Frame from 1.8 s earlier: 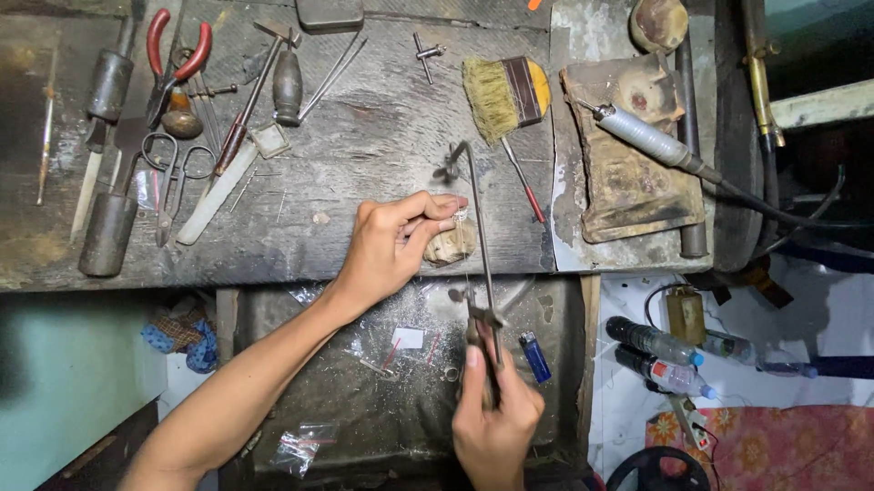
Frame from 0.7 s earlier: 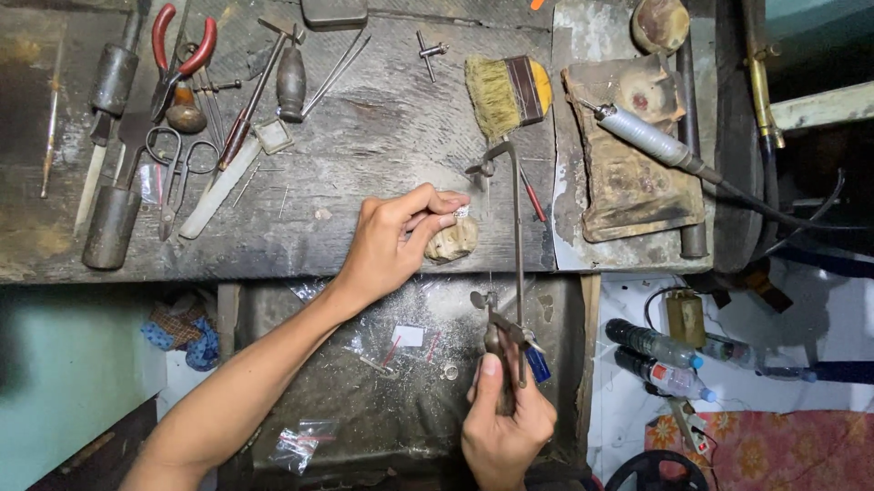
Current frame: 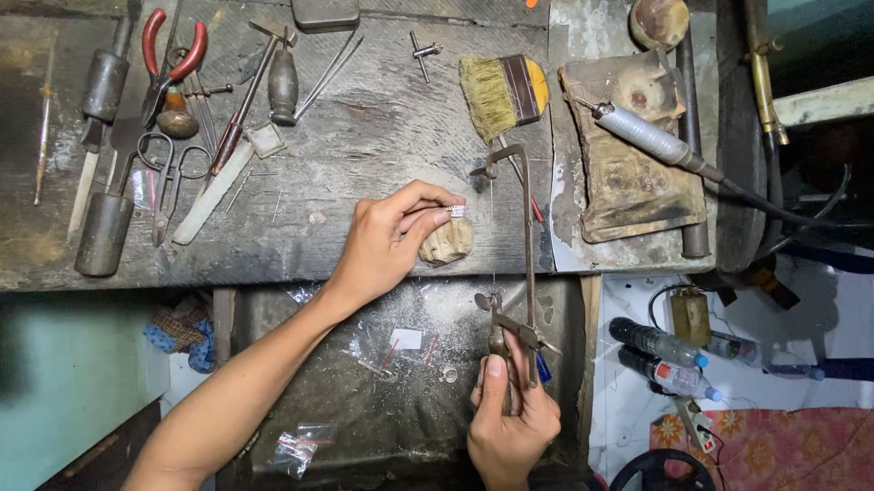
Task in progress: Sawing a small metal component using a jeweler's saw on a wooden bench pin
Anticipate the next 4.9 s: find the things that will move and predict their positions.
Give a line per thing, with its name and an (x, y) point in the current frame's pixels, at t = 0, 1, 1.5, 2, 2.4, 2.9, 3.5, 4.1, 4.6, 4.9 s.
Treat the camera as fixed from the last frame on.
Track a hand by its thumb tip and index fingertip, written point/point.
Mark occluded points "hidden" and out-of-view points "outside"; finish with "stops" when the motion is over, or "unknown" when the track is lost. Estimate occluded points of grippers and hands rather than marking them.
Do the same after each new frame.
jeweler's saw: (519, 280) (526, 279) (495, 278) (481, 275) (478, 272) (492, 271) (494, 273) (484, 275) (473, 276) (476, 275)
left hand: (446, 216)/(457, 202) (452, 229)/(450, 200) (444, 224)/(454, 209) (450, 225)/(454, 216) stops
right hand: (498, 360)/(509, 334) (502, 356)/(513, 329) (486, 355)/(485, 338) (484, 348)/(494, 326) (482, 342)/(490, 316) (485, 343)/(495, 330) (490, 344)/(488, 335) (485, 348)/(493, 328) stops

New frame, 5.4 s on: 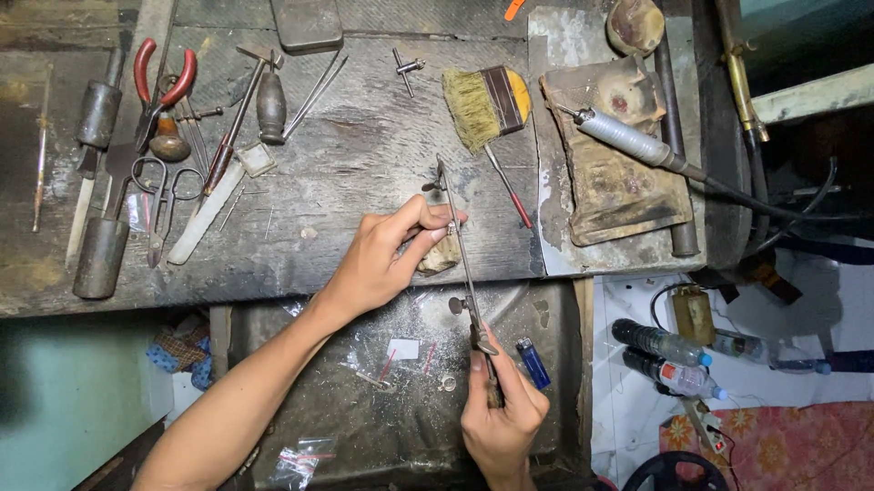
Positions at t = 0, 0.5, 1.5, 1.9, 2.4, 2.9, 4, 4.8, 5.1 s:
jeweler's saw: (468, 282) (469, 284) (467, 278) (466, 268) (479, 288) (479, 283) (522, 289) (462, 288) (461, 288)
right hand: (478, 357)/(483, 333) (484, 358)/(487, 329) (486, 349)/(486, 320) (480, 341)/(488, 315) (487, 361)/(492, 349) (486, 358)/(498, 337) (513, 369)/(513, 351) (471, 361)/(478, 334) (465, 364)/(477, 337)

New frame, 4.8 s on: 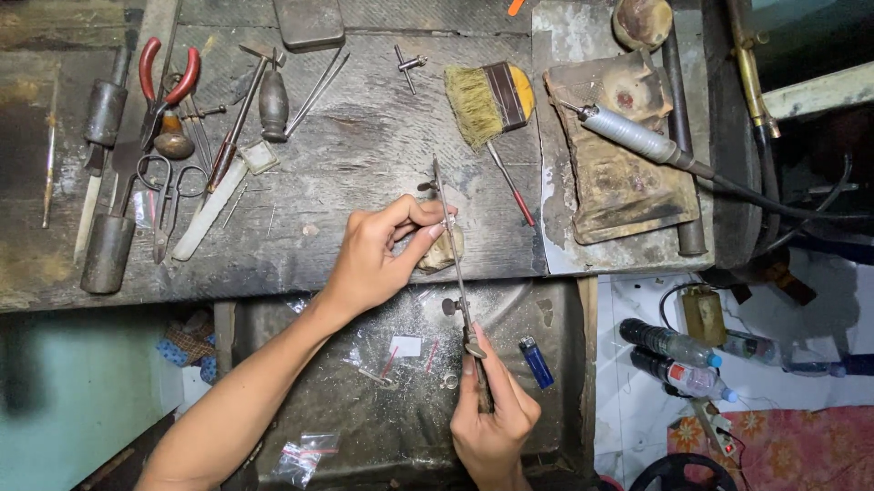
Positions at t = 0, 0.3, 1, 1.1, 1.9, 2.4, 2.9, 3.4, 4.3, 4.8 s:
jeweler's saw: (462, 285) (461, 285) (461, 287) (460, 288) (460, 264) (462, 280) (462, 275) (514, 288) (462, 281) (461, 282)
right hand: (470, 359)/(477, 332) (465, 361)/(477, 334) (467, 365)/(478, 345) (465, 364)/(475, 342) (460, 341)/(476, 317) (464, 358)/(477, 333) (466, 358)/(476, 332) (496, 375)/(496, 368) (471, 356)/(479, 330) (471, 360)/(481, 339)

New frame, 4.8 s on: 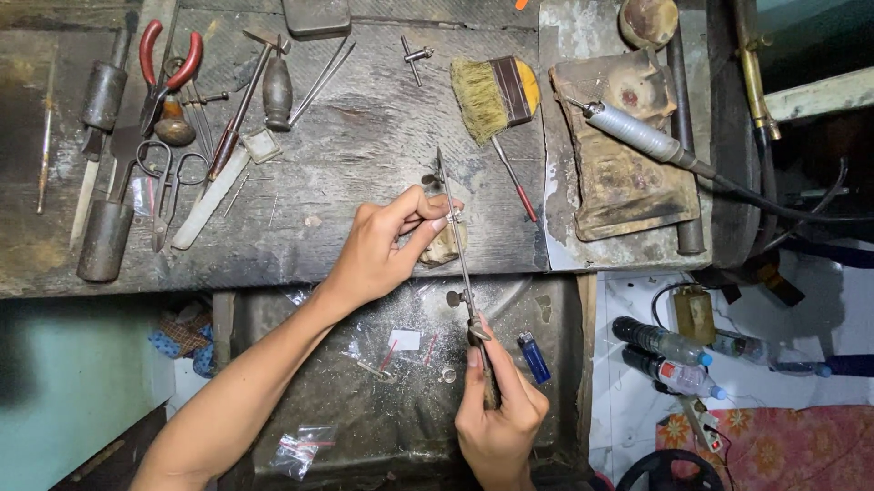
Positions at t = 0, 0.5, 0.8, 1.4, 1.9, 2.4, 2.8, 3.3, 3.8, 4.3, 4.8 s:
jeweler's saw: (466, 277) (456, 270) (463, 262) (478, 282) (477, 271) (482, 284) (472, 279) (468, 278) (468, 279) (465, 279) (462, 270)
right hand: (474, 354)/(484, 333) (479, 343)/(479, 310) (474, 337)/(482, 312) (481, 358)/(492, 331) (479, 353)/(490, 324) (482, 366)/(499, 348) (480, 359)/(491, 337) (477, 356)/(488, 333) (476, 357)/(485, 333) (475, 355)/(481, 329) (474, 344)/(478, 316)

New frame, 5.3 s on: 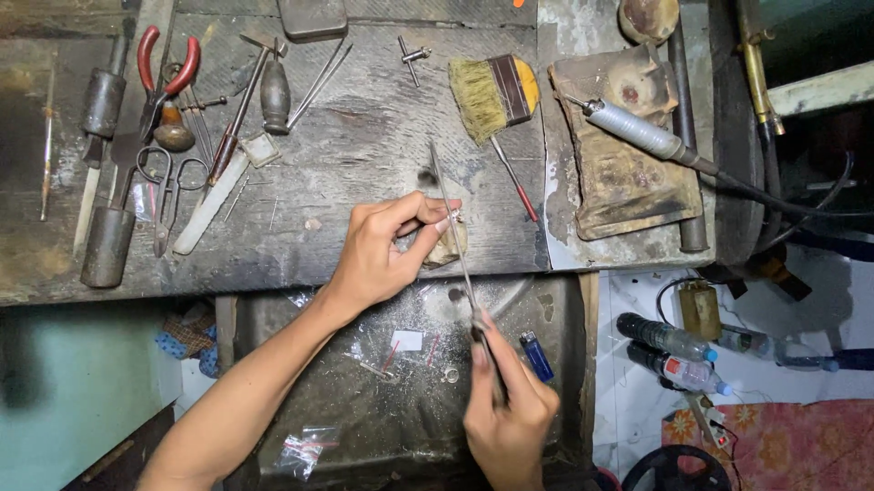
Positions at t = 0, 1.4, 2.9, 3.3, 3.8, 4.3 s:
jeweler's saw: (466, 273) (478, 287) (467, 282) stops
right hand: (478, 347)/(485, 319) (484, 369)/(499, 353) (476, 360)/(484, 335) (472, 351)/(479, 323) (468, 356)/(483, 337) (471, 357)/(480, 339)

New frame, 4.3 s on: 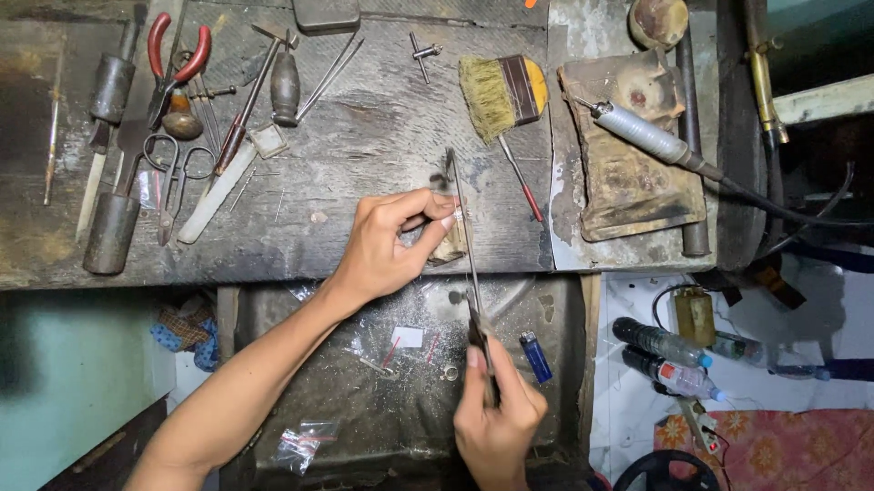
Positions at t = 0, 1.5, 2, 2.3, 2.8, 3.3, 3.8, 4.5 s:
jeweler's saw: (474, 276) (471, 278) (470, 278) (469, 277) (456, 275) (461, 255) (469, 276) (472, 285)
right hand: (475, 355)/(484, 337) (478, 354)/(489, 329) (478, 353)/(486, 325) (477, 351)/(486, 325) (478, 349)/(481, 319) (473, 333)/(481, 303) (474, 351)/(486, 322) (470, 360)/(485, 335)

